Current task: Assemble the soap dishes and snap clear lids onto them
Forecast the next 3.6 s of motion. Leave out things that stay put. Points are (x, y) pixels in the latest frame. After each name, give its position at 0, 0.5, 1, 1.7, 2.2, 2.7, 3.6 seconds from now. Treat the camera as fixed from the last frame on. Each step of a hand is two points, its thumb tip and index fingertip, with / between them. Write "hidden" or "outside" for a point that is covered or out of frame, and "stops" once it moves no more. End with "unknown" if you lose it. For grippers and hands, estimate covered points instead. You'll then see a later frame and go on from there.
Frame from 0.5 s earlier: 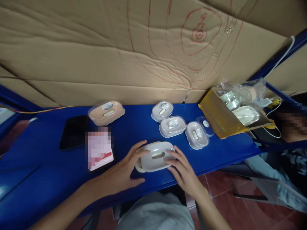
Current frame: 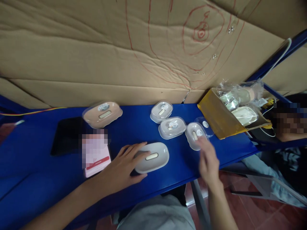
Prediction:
gray oval soap dish: (152, 158) (150, 159) (152, 159) (150, 161) (150, 162) (152, 163) (141, 140)
clear plastic lid with round sticker: (204, 127) (211, 140) (188, 158) (149, 159) (149, 160) (152, 161) (140, 138)
left hand: (141, 170)/(151, 155) (140, 170)/(150, 154) (142, 174)/(145, 143) (145, 176)/(148, 146) (145, 174)/(150, 149) (144, 177)/(152, 150) (138, 150)/(135, 133)
right hand: (199, 151)/(193, 141) (207, 147)/(217, 141) (191, 168)/(196, 151) (156, 175)/(152, 157) (157, 174)/(155, 156) (162, 176)/(157, 162) (167, 168)/(162, 155)

